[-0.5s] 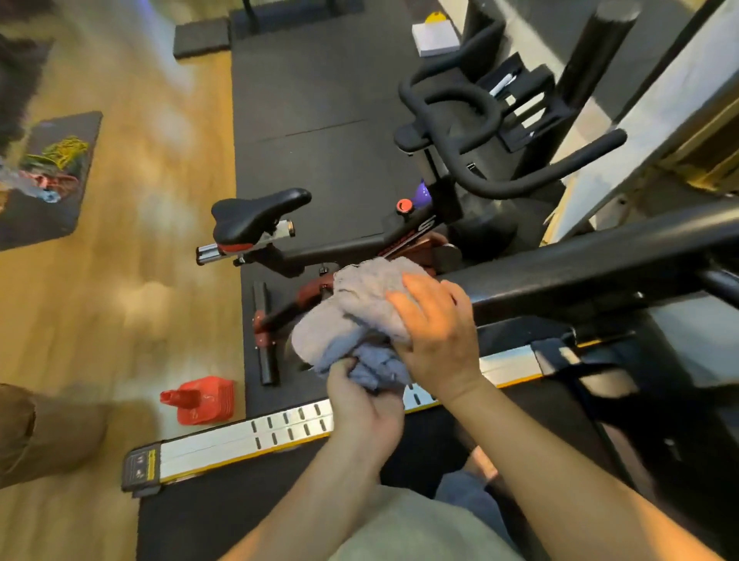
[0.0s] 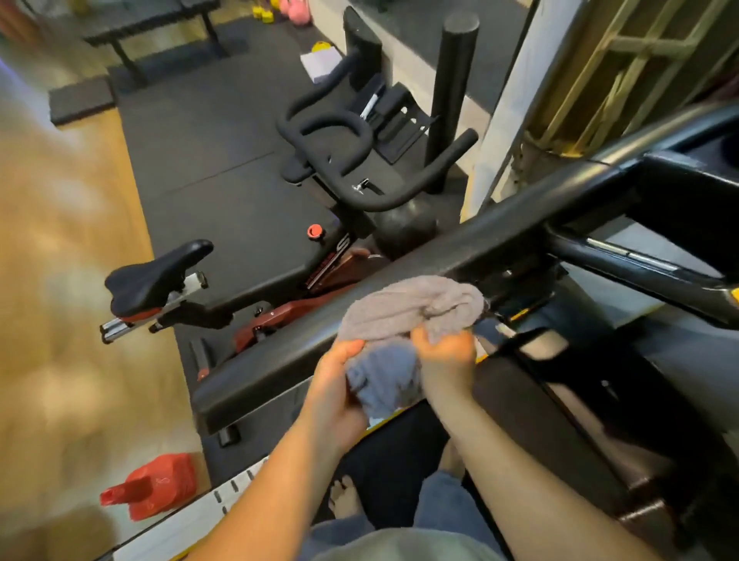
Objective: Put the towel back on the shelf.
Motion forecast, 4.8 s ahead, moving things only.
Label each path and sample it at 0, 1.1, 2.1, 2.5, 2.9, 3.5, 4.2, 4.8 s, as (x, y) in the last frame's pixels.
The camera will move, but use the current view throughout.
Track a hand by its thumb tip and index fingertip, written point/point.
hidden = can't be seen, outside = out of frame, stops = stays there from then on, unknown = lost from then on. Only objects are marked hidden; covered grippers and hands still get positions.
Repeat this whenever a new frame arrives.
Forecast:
gray towel: (398, 330) (498, 225) (331, 196) (348, 198) (406, 212) (645, 330) outside outside
left hand: (369, 345)/(386, 344) (478, 258)/(457, 276) (351, 259)/(346, 229) (289, 152)/(336, 126) (307, 44)/(350, 52) (737, 135)/outside outside outside
right hand: (418, 328)/(435, 332) (471, 254)/(497, 222) (344, 47)/(295, 75) (402, 74)/(354, 104) outside outside/(687, 297) outside outside

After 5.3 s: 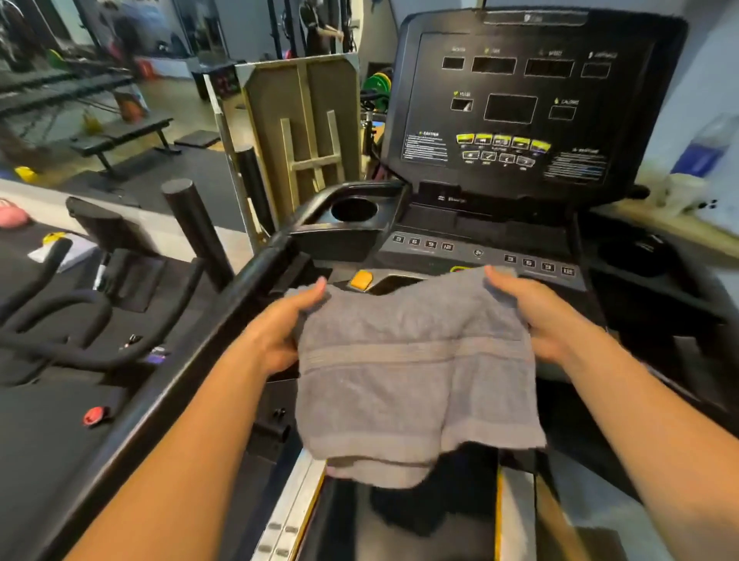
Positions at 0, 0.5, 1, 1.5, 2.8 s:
gray towel: (416, 370) (416, 292) (462, 250) (618, 140) outside
left hand: (341, 294)/(342, 299) (309, 317)/(322, 282) (400, 196)/(412, 213) (600, 121)/(622, 106) outside
right hand: (475, 281)/(461, 282) (497, 282)/(485, 247) (554, 185)/(557, 191) (717, 100)/(720, 84) outside

